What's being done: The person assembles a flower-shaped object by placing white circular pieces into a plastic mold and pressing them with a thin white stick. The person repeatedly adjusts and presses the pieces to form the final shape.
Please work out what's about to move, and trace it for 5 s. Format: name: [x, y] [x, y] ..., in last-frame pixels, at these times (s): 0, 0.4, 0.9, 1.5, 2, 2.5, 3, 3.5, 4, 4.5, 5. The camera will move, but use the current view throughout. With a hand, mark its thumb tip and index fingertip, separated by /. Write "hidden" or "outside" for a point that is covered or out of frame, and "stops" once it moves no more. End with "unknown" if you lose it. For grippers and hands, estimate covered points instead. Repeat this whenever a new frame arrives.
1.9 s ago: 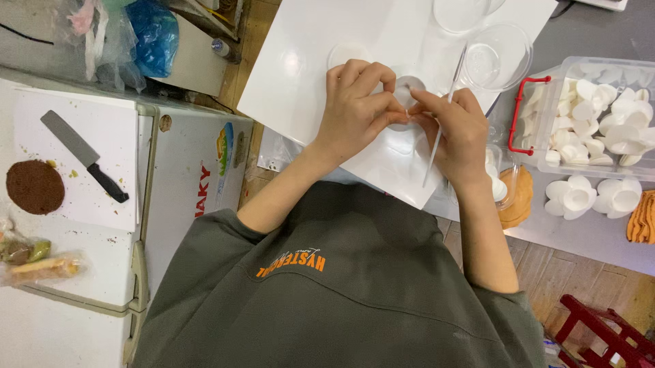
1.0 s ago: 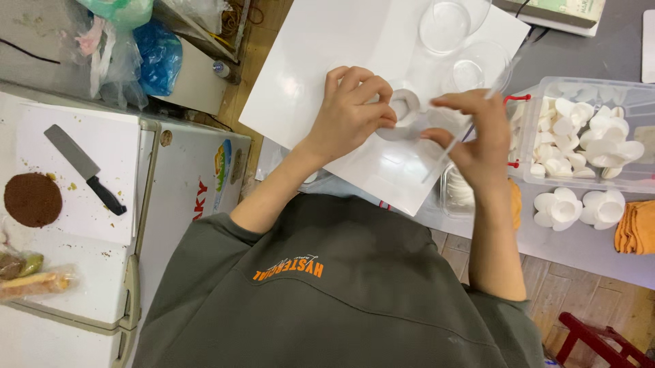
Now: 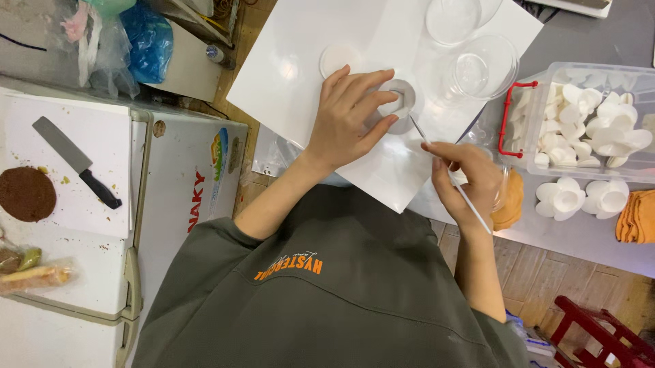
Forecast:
thin white brush: [450, 174] [440, 178] [451, 175] [523, 157] [485, 161] [478, 173] [473, 164] [459, 135] [462, 107] [455, 104] [453, 107]
white round petal piece: [340, 60] [340, 60] [340, 60] [340, 60] [340, 58] [341, 62] [423, 139] [395, 137] [395, 122] stops
left hand: [393, 118]/[392, 100] [394, 118]/[390, 103] [394, 119]/[384, 115] [355, 83]/[326, 25] [350, 81]/[339, 31] [351, 85]/[339, 38] [409, 170]/[415, 104] [378, 105]/[366, 104] [382, 114]/[373, 118] stops
right hand: [436, 155]/[430, 144] [428, 162]/[425, 149] [436, 157]/[432, 143] [511, 134]/[521, 127] [472, 139]/[471, 130] [465, 147]/[451, 134] [438, 135]/[450, 123] [415, 129]/[428, 106] [414, 105]/[444, 71] [408, 103]/[439, 63] [407, 107]/[436, 66]

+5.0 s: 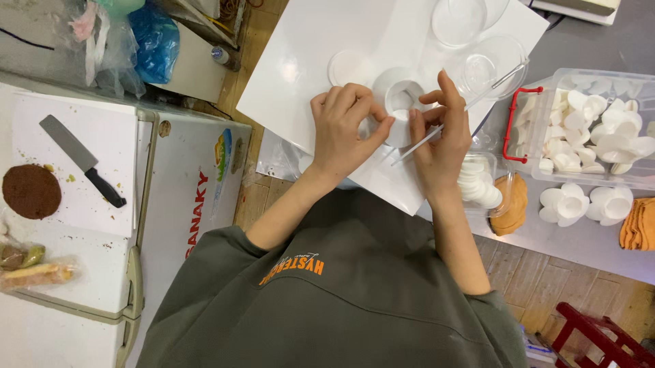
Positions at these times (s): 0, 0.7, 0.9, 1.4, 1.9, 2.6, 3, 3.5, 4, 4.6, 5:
thin white brush: [460, 113] [449, 115] [463, 112] [551, 75] [470, 173] [466, 175] [600, 40] [582, 32] [461, 179] [451, 183] [464, 168]
white layered flower: [400, 97] [416, 104] [418, 105] [419, 114] [409, 105] [409, 102] [412, 105] [412, 105] [414, 103] [412, 102] [403, 105]
left hand: [392, 119]/[379, 120] [411, 118]/[399, 116] [414, 117]/[401, 114] [409, 125]/[395, 121] [407, 127]/[398, 122] [407, 125]/[397, 121] [406, 125]/[398, 123] [408, 127]/[399, 125] [410, 125]/[401, 121] [407, 121]/[399, 120] [361, 95]/[335, 37]
right hand: [413, 112]/[443, 73] [417, 117]/[413, 101] [416, 118]/[426, 101] [537, 44]/[532, 79] [455, 154]/[447, 143] [450, 162]/[445, 149] [567, 13]/[543, 27] [526, 14]/[533, 22] [442, 154]/[447, 152] [433, 164]/[437, 163] [454, 154]/[448, 137]

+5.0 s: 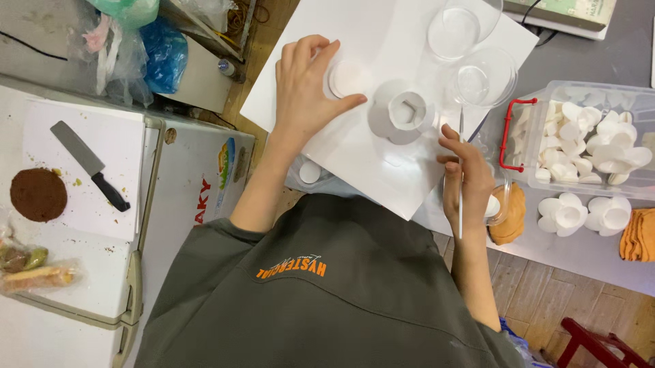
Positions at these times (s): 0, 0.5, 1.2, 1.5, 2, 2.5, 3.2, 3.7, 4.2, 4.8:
thin white brush: [461, 172] [463, 175] [472, 171] [445, 139] [439, 120] [439, 120] [426, 125] [462, 120] [460, 6] [463, 170]
white layered flower: [402, 111] [402, 111] [400, 107] [393, 97] [393, 97] [394, 97] [396, 102] [399, 112] [399, 116] [399, 105]
white round petal piece: [349, 79] [348, 80] [424, 149] [394, 138] [385, 126] [384, 126] [387, 124] hidden hidden hidden
left hand: [361, 102]/[337, 48] [365, 100]/[352, 60] [395, 124]/[389, 115] [383, 115]/[370, 114] [379, 116]/[369, 122] [381, 115]/[370, 121] [390, 113]/[385, 113] [392, 126]/[384, 121] [394, 136]/[386, 131] [401, 128]/[386, 123]
right hand: [450, 158]/[445, 142] [456, 161]/[443, 145] [445, 146]/[451, 137] [405, 134]/[425, 115] [403, 113]/[422, 94] [402, 114]/[419, 95] [402, 124]/[407, 120] [440, 125]/[440, 98] outside [446, 151]/[446, 148]

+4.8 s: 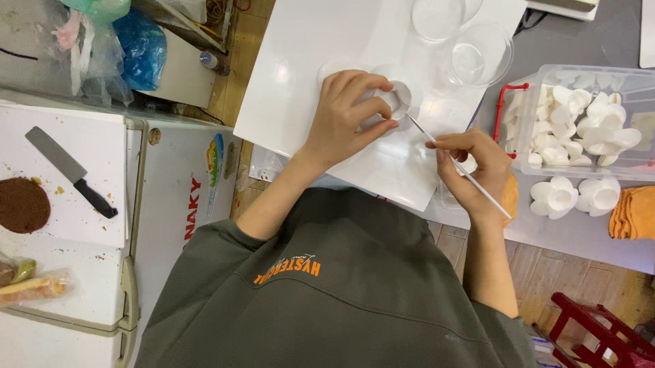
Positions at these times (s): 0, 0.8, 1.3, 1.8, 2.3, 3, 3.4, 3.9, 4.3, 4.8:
thin white brush: [458, 167] [469, 158] [446, 166] [434, 145] [441, 140] [474, 139] [446, 129] [447, 115] [441, 113] [439, 112]
white layered flower: [392, 102] [390, 107] [383, 114] [383, 114] [383, 114] [392, 97] [390, 92] stops
white round petal piece: [327, 74] [327, 74] [332, 75] [344, 88] [383, 135] [421, 127] [389, 127] [383, 122] stops
left hand: [395, 125]/[380, 120] [382, 120]/[375, 113] [348, 97]/[334, 46] [359, 107]/[349, 60] [383, 158]/[386, 105] [386, 116]/[382, 115] [377, 116]/[364, 120] [373, 112]/[362, 120] [372, 119]/[362, 125] [376, 115]/[363, 119]
right hand: [441, 148]/[441, 144] [449, 145]/[453, 134] [431, 152]/[432, 140] [398, 140]/[424, 127] [407, 130]/[428, 133] [435, 123]/[460, 122] [410, 117]/[428, 115] [402, 111]/[428, 105] [399, 107]/[425, 100] [396, 108]/[422, 103]

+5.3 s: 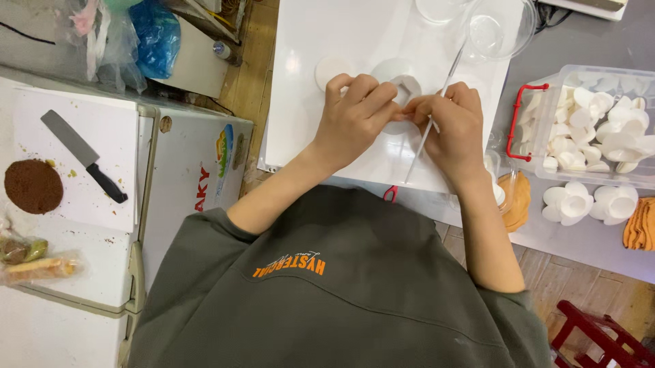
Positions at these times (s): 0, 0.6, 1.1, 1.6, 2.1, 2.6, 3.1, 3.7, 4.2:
thin white brush: [435, 112] [444, 112] outside [494, 92] [457, 166] [464, 170] [468, 166] [472, 189] [452, 126]
white layered flower: [401, 94] [407, 103] [409, 106] [409, 95] [407, 94] [404, 93] [399, 89] stops
white round petal piece: [334, 72] [334, 72] [334, 72] [334, 72] [334, 72] [334, 72] [331, 69] [352, 82] [403, 123]
left hand: [400, 110]/[387, 111] [399, 108]/[389, 111] [396, 110]/[391, 111] [401, 112]/[392, 110] [398, 111]/[389, 109] [394, 106]/[391, 95] [351, 97]/[326, 45] [372, 113]/[351, 58] [396, 115]/[386, 94]
right hand: [411, 116]/[418, 120] [411, 119]/[430, 126] outside unknown

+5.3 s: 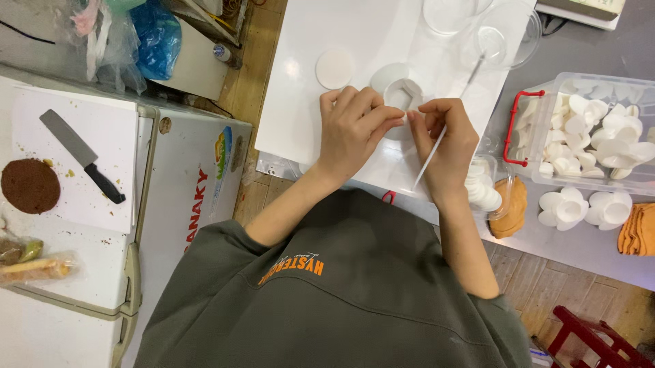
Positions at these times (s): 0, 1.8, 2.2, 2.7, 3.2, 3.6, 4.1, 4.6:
thin white brush: [449, 121] outside [458, 163] [445, 172] [470, 175] [463, 156] [473, 156] [478, 154]
left hand: [404, 120]/[397, 115] [417, 128]/[407, 119] [391, 116]/[386, 110] [391, 115]/[386, 109] [386, 97]/[376, 83] [352, 85]/[338, 41] [349, 87]/[340, 46] [345, 79]/[339, 49]
right hand: [412, 112]/[427, 109] outside [446, 149]/[442, 135] [439, 153]/[433, 144] [466, 164]/[471, 151] [459, 153]/[459, 126] [472, 152]/[468, 126] [479, 153]/[471, 125]

